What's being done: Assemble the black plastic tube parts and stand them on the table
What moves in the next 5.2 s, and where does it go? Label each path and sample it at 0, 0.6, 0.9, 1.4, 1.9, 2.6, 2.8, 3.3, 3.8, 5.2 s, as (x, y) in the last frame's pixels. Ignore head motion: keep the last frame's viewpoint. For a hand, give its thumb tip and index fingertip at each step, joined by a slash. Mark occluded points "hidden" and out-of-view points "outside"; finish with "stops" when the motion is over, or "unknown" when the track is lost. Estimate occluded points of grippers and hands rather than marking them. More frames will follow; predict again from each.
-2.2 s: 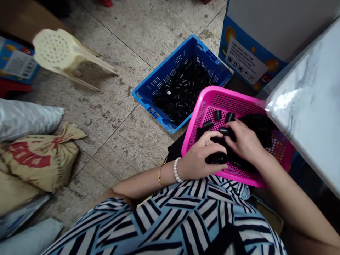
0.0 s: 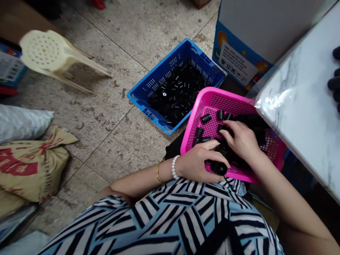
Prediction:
black plastic capped tube: (217, 167) (215, 156) (208, 145) (205, 156) (203, 142) (202, 136) (205, 136) (247, 133) (308, 134) (326, 69)
black plastic tube: (220, 115) (214, 114) (214, 114) (225, 140) (225, 147) (236, 152) (242, 145) (283, 153) outside outside
black plastic cap: hidden hidden (205, 123) (211, 137) (216, 145) (215, 140) (222, 143) (270, 132) (336, 117) hidden
left hand: (224, 178)/(229, 167) (224, 164)/(226, 154) (220, 150)/(218, 140) (221, 173)/(221, 157) (219, 152)/(219, 141) (219, 144)/(215, 132) (224, 146)/(220, 134) (277, 153)/(267, 134) (311, 155)/(328, 145) (320, 83)/(334, 56)
right hand: (222, 131)/(222, 124) (216, 113)/(221, 115) (211, 117)/(213, 115) (221, 145)/(222, 133) (222, 153)/(221, 142) (239, 156)/(243, 148) (248, 150)/(257, 145) (287, 168)/(299, 169) outside outside

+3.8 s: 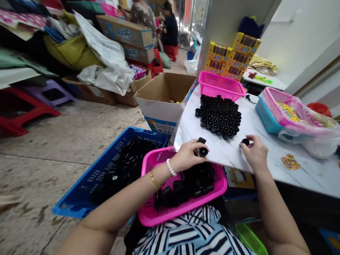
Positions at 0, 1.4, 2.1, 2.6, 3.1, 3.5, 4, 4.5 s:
black plastic capped tube: (202, 152) (196, 123) (185, 138) (194, 127) (197, 126) (199, 126) stops
black plastic tube: (245, 142) (239, 136) (239, 135) (239, 135) (239, 135) hidden hidden hidden
left hand: (207, 160)/(209, 152) (198, 128)/(195, 118) (189, 142)/(190, 125) (200, 127)/(198, 128) unknown
right hand: (241, 142)/(245, 136) (234, 141)/(242, 134) (236, 142)/(241, 134) (226, 165)/(224, 159) (199, 181)/(196, 181) (193, 176)/(191, 168) (192, 177)/(185, 172) (191, 173)/(189, 168)

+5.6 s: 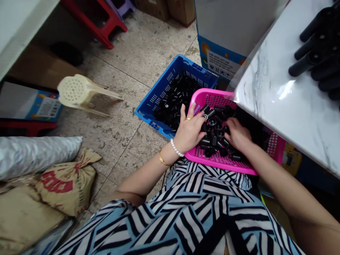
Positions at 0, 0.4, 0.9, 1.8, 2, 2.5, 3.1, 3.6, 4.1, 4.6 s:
black plastic tube with end cap: hidden (216, 139) (213, 149) (209, 150) (213, 152) (206, 145) (212, 150) (213, 147) stops
black plastic tube: hidden (243, 140) (232, 152) (239, 153) (237, 144) hidden hidden hidden hidden hidden
black plastic tube: hidden hidden hidden hidden hidden hidden (234, 148) (227, 150) (230, 144) (229, 142)
left hand: (206, 131)/(208, 124) (220, 149)/(220, 135) (218, 157)/(222, 146) (218, 156)/(219, 148) (220, 157)/(220, 151) (215, 147)/(212, 142) (214, 154)/(214, 157) (219, 151)/(219, 139) (211, 138)/(212, 140) (214, 140)/(213, 144)
right hand: (225, 132)/(225, 124) (235, 143)/(232, 132) (227, 159)/(228, 147) (235, 153)/(229, 143) (245, 139)/(235, 138) (228, 133)/(226, 131) (228, 150)/(223, 143) (220, 151)/(218, 142) (230, 148)/(229, 139) (226, 147)/(227, 138)

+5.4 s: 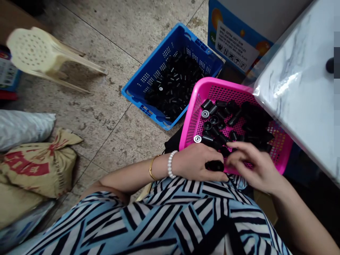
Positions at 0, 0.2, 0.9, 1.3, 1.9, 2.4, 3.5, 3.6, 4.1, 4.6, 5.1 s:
black plastic tube with end cap: (214, 166) (212, 165) (213, 155) (212, 154) (212, 153) (209, 144) (223, 139) (255, 127) outside (331, 90) (314, 78)
black plastic tube: hidden hidden hidden hidden (223, 127) (238, 140) (284, 147) (331, 136) outside (337, 99) (327, 98)
left hand: (228, 181)/(219, 169) (226, 186)/(210, 171) (223, 161)/(224, 156) (221, 160)/(221, 156) (221, 157)/(221, 152) (220, 146)/(224, 130) (248, 159)/(239, 136) (279, 153)/(260, 123) outside (324, 105)/outside (310, 84)/(316, 72)
right hand: (234, 157)/(228, 144) (235, 135)/(237, 133) (223, 129)/(223, 119) (223, 128)/(223, 122) (217, 128)/(219, 119) (229, 136)/(232, 131) (282, 152)/(295, 139) (322, 139)/outside outside outside outside

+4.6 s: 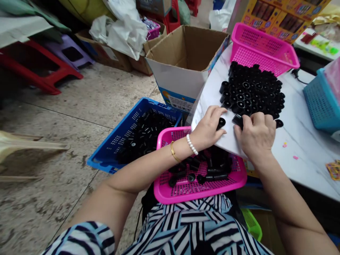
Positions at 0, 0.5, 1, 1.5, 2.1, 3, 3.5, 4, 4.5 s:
black plastic tube with end cap: (220, 123) (216, 118) (220, 104) stops
black plastic tube: (239, 121) (233, 122) (247, 121) (241, 129) stops
black plastic tube with end cap: hidden hidden hidden hidden (183, 173) (162, 176) (189, 181) (190, 185) (192, 182)
short black plastic tube: hidden hidden hidden hidden hidden hidden (199, 168) (197, 179) (197, 176)
left hand: (224, 130)/(228, 112) (216, 121)/(215, 115) (210, 115)/(205, 107) (177, 174)/(179, 169) (190, 177)/(184, 169) (176, 174)/(173, 169) (197, 186)/(195, 177) (195, 190)/(197, 178) (195, 188)/(196, 175)
right hand: (239, 127)/(243, 121) (232, 125)/(231, 120) (231, 133)/(235, 116) (200, 168)/(193, 160) (205, 171)/(202, 164) (199, 171)/(198, 166) (196, 171)/(193, 158) (195, 186)/(192, 173) (195, 181)/(194, 170)

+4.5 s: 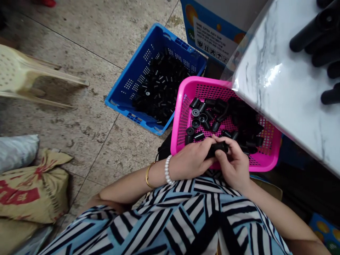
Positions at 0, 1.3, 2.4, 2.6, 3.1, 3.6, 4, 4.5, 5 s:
black plastic tube with end cap: (212, 150) (212, 150) (185, 130) (201, 140) (203, 144) (208, 152) (208, 151) stops
black plastic tube: hidden hidden (207, 121) (226, 138) (233, 134) (233, 141) (230, 143) (227, 144) (228, 139)
left hand: (215, 158)/(219, 145) (217, 155)/(218, 147) (199, 132)/(192, 127) (210, 142)/(205, 137) (218, 148)/(220, 132) (219, 155)/(226, 140) (218, 154)/(223, 142) (217, 154)/(224, 144) (217, 152)/(224, 141)
right hand: (218, 152)/(219, 140) (218, 152)/(216, 134) (205, 126)/(203, 125) (213, 140)/(216, 136) (224, 133)/(227, 132) (239, 145)/(224, 131) (233, 147)/(222, 136) (229, 145)/(219, 138) (220, 149)/(219, 128)

